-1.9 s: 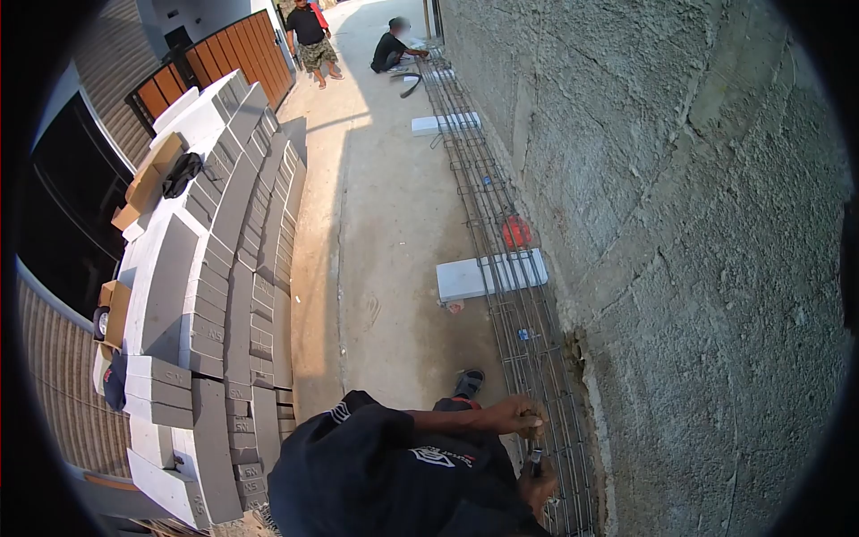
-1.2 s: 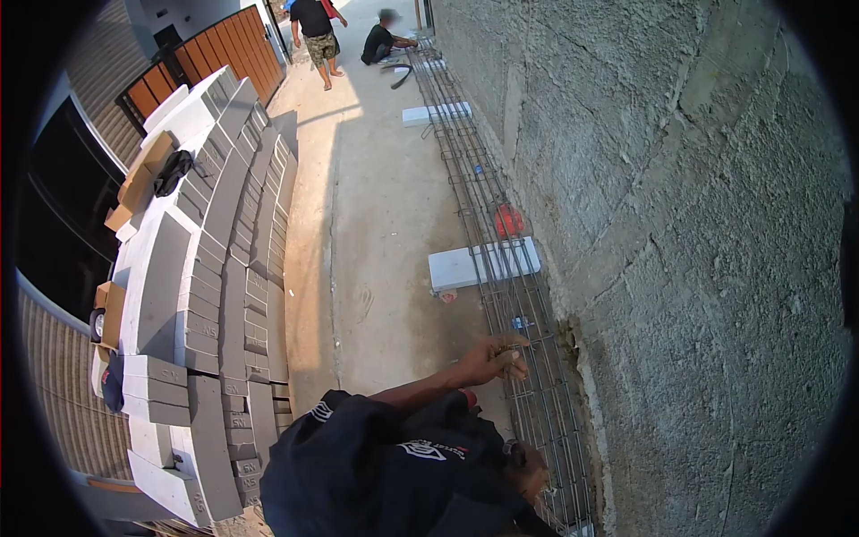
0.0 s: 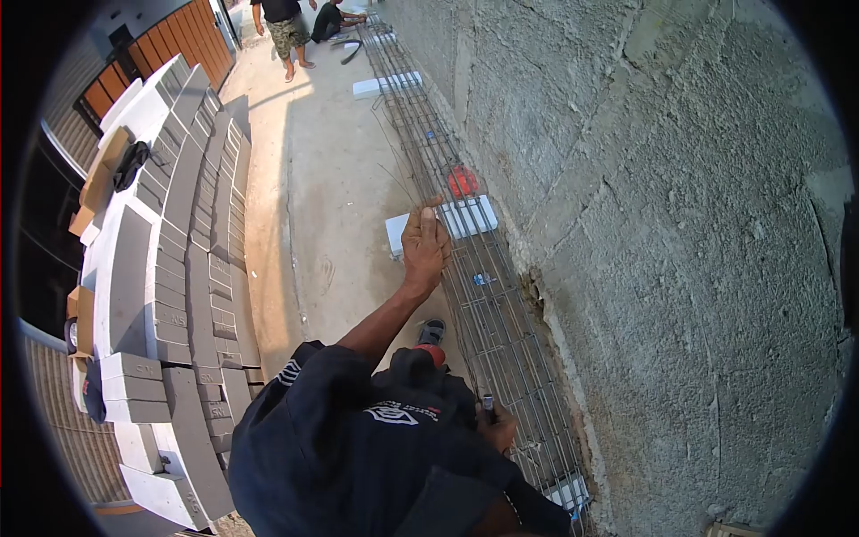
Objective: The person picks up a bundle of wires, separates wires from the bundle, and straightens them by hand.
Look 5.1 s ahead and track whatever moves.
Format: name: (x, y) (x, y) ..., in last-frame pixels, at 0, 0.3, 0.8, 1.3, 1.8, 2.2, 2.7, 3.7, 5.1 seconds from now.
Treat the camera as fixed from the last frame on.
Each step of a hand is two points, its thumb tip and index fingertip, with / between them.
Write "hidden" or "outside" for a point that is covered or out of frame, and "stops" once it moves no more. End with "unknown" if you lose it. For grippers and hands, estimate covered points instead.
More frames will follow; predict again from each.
bundle of thin tie wires: (432, 235) (430, 229) (478, 257) (393, 212) (358, 231) (345, 233) (317, 239) (154, 255) (118, 170)
red-handled pincer pliers: (489, 407) (495, 416) (486, 415) (460, 311) (373, 202) (370, 203) (339, 214) (216, 235) (117, 185)
left hand: (426, 208)/(442, 200) (417, 211)/(436, 205) (474, 234)/(484, 227) (383, 217)/(404, 212) (354, 240)/(367, 223) (344, 240)/(353, 223) (309, 247)/(322, 242) (155, 263)/(163, 257) (117, 171)/(126, 166)
right hand: (479, 406)/(482, 407) (483, 414)/(481, 411) (471, 418)/(476, 414) (486, 298)/(487, 294) (393, 190)/(410, 189) (366, 191)/(374, 191) (328, 216)/(332, 220) (222, 239)/(231, 245) (123, 185)/(122, 185)

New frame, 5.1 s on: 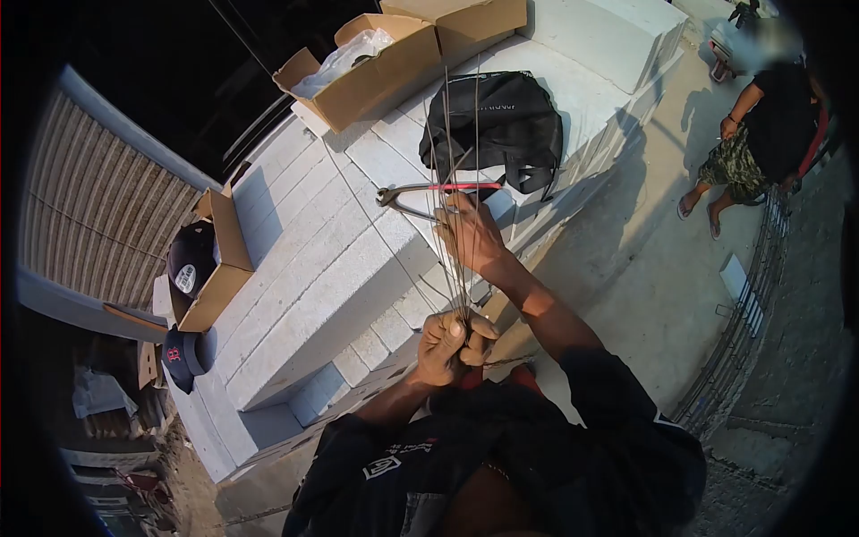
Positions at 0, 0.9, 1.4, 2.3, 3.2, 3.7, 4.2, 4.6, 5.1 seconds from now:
bundle of thin tie wires: (459, 289) (656, 298) (689, 367) (650, 370) (671, 343) (680, 334) (689, 319) (695, 331) (686, 307)
red-handled pincer pliers: (429, 199) (482, 192) stops
left hand: (454, 325)/(493, 332) (664, 275)/(671, 283) (716, 302)/(721, 308) (702, 361)/(692, 363) (704, 333)/(697, 340) (709, 322)/(704, 325) (730, 296)/(725, 301) (715, 300)/(711, 313) (725, 243)/(725, 248)
right hand: (444, 228)/(442, 217) (623, 358)/(629, 350) (674, 390)/(684, 383) (617, 373)/(618, 377) (615, 352)/(617, 353) (636, 346)/(633, 342) (628, 351)/(618, 349) (665, 351)/(662, 353) (616, 391)/(613, 394)

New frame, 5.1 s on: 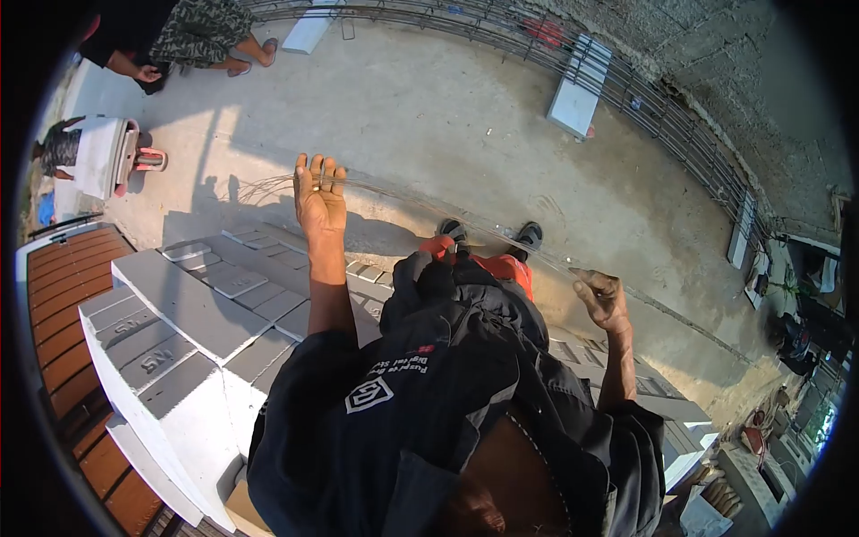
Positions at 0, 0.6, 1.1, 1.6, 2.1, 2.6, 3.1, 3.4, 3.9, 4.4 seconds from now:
bundle of thin tie wires: (429, 217) (444, 260) (491, 340) (482, 387) (465, 352) (449, 323) (668, 366) (724, 372) (704, 353) (691, 383)
left hand: (295, 168)/(301, 155) (237, 227)/(242, 195) (295, 345)/(287, 313) (356, 441)/(340, 416) (322, 388)/(321, 367) (301, 358)/(299, 334) (711, 345)/(721, 293) (588, 291)/(589, 290) (569, 283)/(567, 282) (578, 300)/(571, 295)
right hand: (572, 284)/(572, 275) (562, 303)/(561, 296) (620, 330)/(614, 327) (632, 343)/(625, 340) (620, 348)/(614, 345) (597, 340)/(601, 329) (791, 441)/(807, 421) (779, 374)/(786, 376) (709, 350)/(715, 346) (704, 379)/(708, 375)

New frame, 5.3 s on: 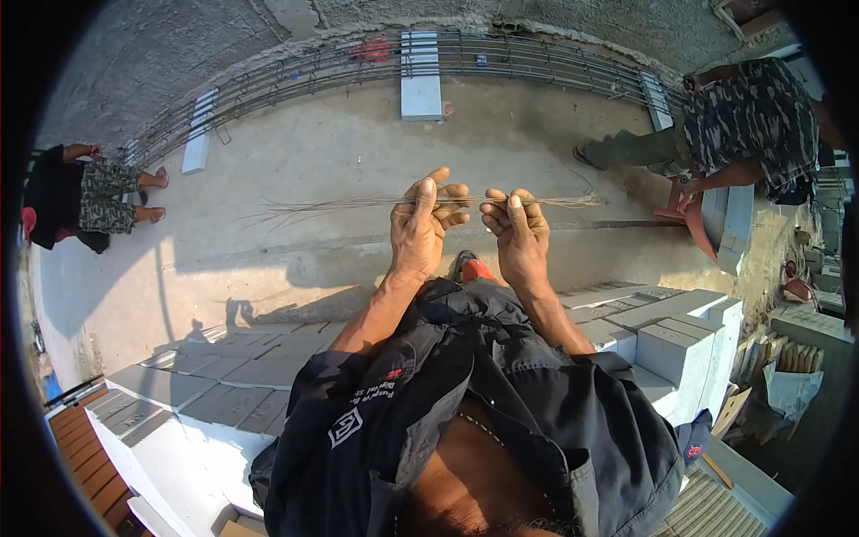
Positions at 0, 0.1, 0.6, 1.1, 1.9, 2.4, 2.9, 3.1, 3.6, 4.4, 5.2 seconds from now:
bundle of thin tie wires: (436, 201) (418, 203) (324, 213) (311, 216) (325, 178) (295, 190) (335, 164) (345, 172) (348, 177) (307, 211) (392, 204)
left hand: (425, 183)/(444, 173) (391, 188)/(411, 177) (295, 207)/(309, 193) (369, 218)/(369, 216) (364, 202)/(371, 192) (328, 204)/(341, 182) (412, 207)/(418, 203) (390, 201)/(398, 194) (384, 199)/(388, 201) (204, 217)/(210, 210) (328, 190)/(316, 178)
right hand: (517, 199)/(508, 194) (482, 217)/(478, 217) (454, 235)/(451, 222) (429, 241)/(428, 245) (428, 236)/(421, 241) (437, 225)/(425, 228) (431, 199)/(431, 198) (422, 211)/(425, 211) (405, 207)/(408, 208) (471, 236)/(467, 243) (513, 237)/(512, 231)

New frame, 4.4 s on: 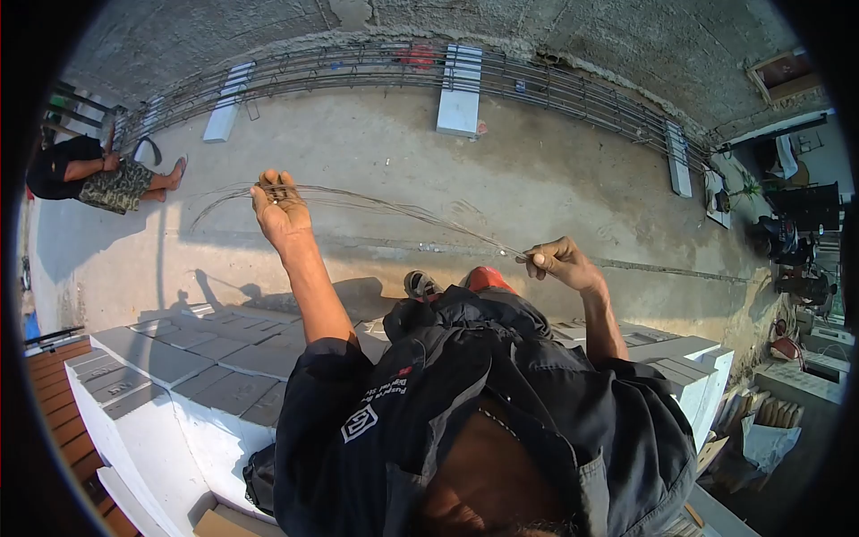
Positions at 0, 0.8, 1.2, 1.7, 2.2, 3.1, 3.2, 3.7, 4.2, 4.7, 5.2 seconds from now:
bundle of thin tie wires: (376, 204) (478, 216) (494, 208) (475, 152) (464, 147) (484, 213) (477, 224) (268, 243) (483, 188) (476, 176) (483, 195)
few thin wire strands: hidden hidden hidden hidden hidden hidden hidden hidden hidden (506, 165) (546, 147)
left hand: (249, 186)/(257, 180) (416, 188)/(404, 173) (452, 174)/(439, 166) (505, 175)/(495, 159) (505, 175)/(494, 161) (266, 174)/(275, 178) (255, 183)/(260, 187) (192, 261)/(200, 273) (366, 155)/(406, 158) (421, 149)/(433, 135) (482, 187)/(480, 186)
right hand: (533, 258)/(525, 265) (572, 266)/(571, 260) (566, 258)/(564, 242) (543, 179)/(538, 173) (543, 183)/(540, 180) (609, 231)/(612, 243) (617, 240)/(618, 248) (713, 236)/(699, 242) (556, 174)/(554, 178) (549, 214)/(551, 233) (591, 193)/(585, 194)

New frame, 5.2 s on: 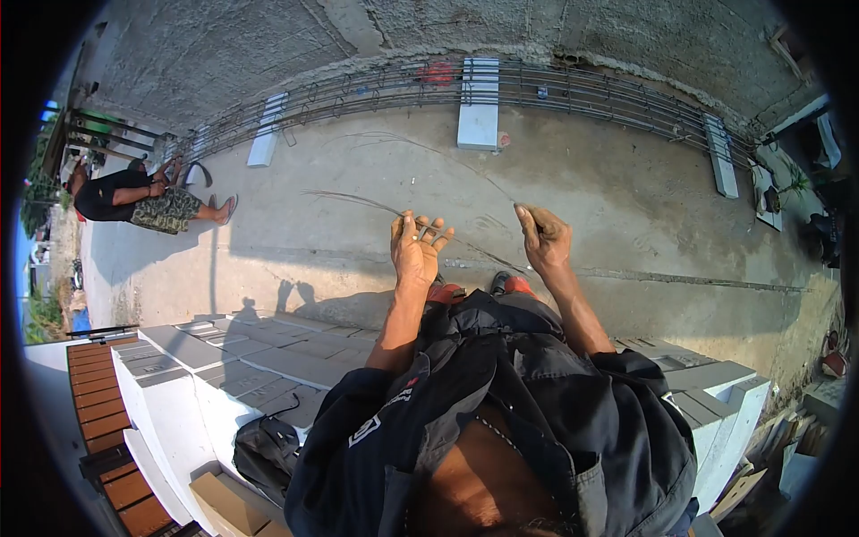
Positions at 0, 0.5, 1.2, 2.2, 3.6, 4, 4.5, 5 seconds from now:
bundle of thin tie wires: (413, 222) (363, 236) (428, 107) hidden hidden hidden hidden hidden
few thin wire strands: (463, 165) (739, 253) (589, 126) (485, 110) (439, 135) (428, 156) (428, 130) (382, 150)
left hand: (409, 214)/(412, 212) (351, 235)/(361, 230) (420, 106)/(431, 108) (487, 118)/(497, 125) (463, 152)/(471, 155) (308, 126)/(315, 122) (475, 148)/(495, 156) (369, 130)/(382, 135)
right hand: (521, 208)/(522, 210) (751, 245)/(744, 234) (582, 204)/(580, 202) (506, 163)/(503, 167) (495, 193)/(497, 200) (582, 242)/(580, 250) (489, 176)/(487, 178) (484, 233)/(497, 258)

